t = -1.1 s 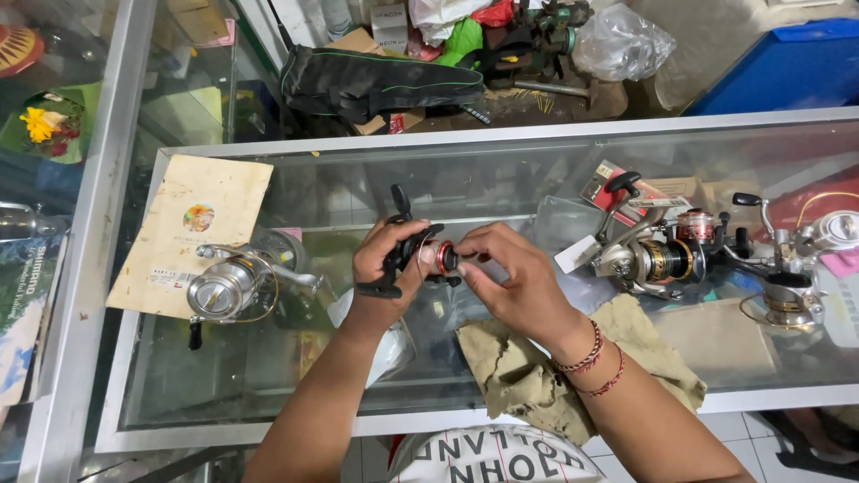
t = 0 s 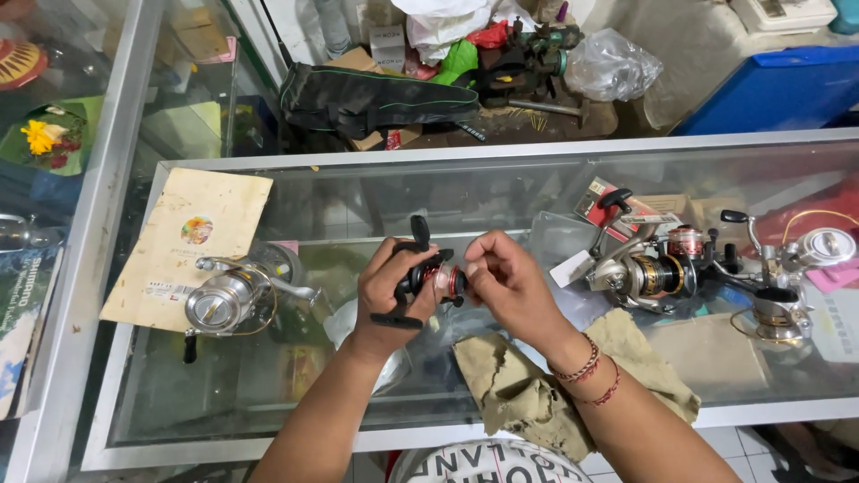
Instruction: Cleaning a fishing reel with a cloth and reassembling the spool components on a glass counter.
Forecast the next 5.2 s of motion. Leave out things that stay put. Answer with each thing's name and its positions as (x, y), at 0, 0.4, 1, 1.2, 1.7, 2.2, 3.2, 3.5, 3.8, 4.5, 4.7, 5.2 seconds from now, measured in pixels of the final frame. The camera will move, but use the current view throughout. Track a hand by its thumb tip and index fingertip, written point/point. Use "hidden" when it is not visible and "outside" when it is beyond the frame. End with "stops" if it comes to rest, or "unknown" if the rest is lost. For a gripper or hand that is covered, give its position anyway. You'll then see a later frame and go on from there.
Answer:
small black fishing reel with red spool: (427, 279) (415, 273) (410, 269) (415, 271) (424, 275) (427, 279) (413, 274) (423, 283) (418, 273) (422, 274) (414, 271) (420, 273)
left hand: (439, 271)/(438, 251) (425, 263)/(428, 247) (418, 255)/(420, 241) (420, 254)/(423, 242) (429, 261)/(435, 248) (434, 262)/(438, 252) (417, 256)/(427, 248) (427, 266)/(435, 258) (418, 256)/(429, 251) (423, 254)/(434, 251) (411, 248)/(425, 243) (418, 253)/(432, 249)
right hand: (471, 268)/(466, 261) (455, 281)/(452, 275) (458, 278)/(449, 263) (452, 277)/(445, 265) (465, 264)/(469, 289) (458, 282)/(471, 293) (449, 289)/(448, 275) (458, 277)/(476, 306) (458, 278)/(447, 266) (460, 265)/(462, 281) (454, 278)/(445, 265) (462, 263)/(464, 286)

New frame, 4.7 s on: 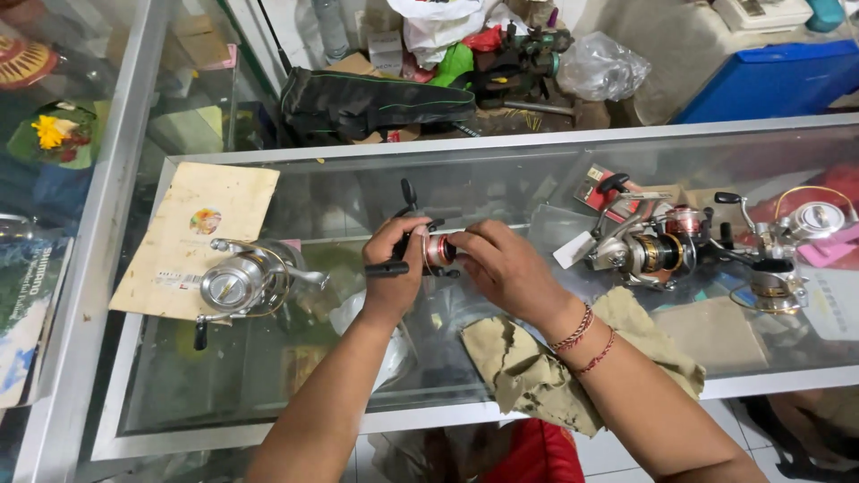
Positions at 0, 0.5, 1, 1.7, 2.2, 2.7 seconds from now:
left hand: (417, 226)/(430, 221) (424, 230)/(438, 226) (419, 226)/(431, 221) (422, 228)/(435, 223) (436, 235)/(447, 234) (432, 236)/(444, 233)
right hand: (460, 254)/(451, 241) (467, 241)/(470, 263) (460, 254)/(451, 240) (466, 258)/(454, 240) (456, 263)/(474, 273) (458, 258)/(475, 288)

